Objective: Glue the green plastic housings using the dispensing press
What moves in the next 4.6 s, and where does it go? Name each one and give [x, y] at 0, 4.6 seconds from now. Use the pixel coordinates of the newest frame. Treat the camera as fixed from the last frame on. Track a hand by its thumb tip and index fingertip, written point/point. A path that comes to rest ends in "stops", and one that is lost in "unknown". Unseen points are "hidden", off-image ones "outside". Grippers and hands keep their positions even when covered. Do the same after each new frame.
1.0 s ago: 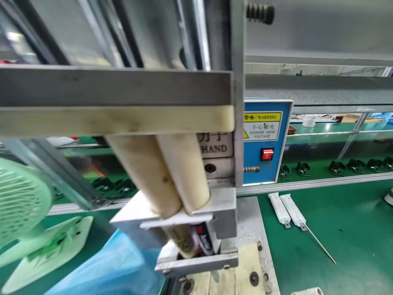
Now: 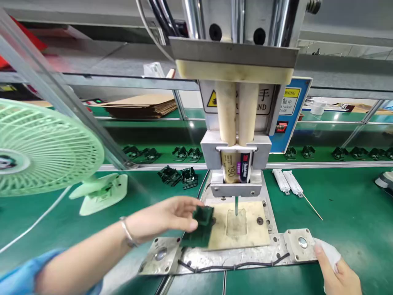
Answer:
green plastic housing: [199, 226] [239, 224]
left hand: [201, 233]/[207, 219] [175, 243]/[179, 239]
right hand: [315, 246]/[313, 248] [313, 241]/[324, 267]

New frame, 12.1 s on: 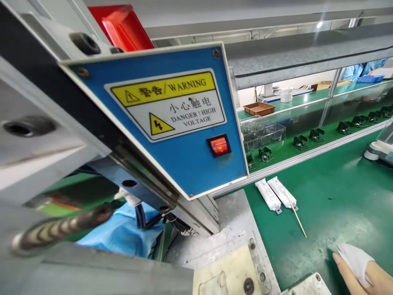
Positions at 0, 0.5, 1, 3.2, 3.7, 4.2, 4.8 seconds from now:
white wiping cloth: hidden [353, 260] [358, 254] hidden hidden hidden [282, 230]

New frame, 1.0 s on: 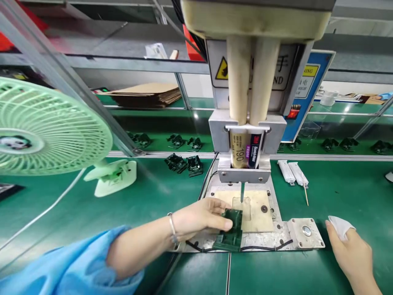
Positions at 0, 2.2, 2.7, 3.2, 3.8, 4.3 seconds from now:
white wiping cloth: [341, 226] hidden hidden hidden [294, 187] [292, 188]
green plastic housing: [230, 230] hidden hidden [242, 208] stops

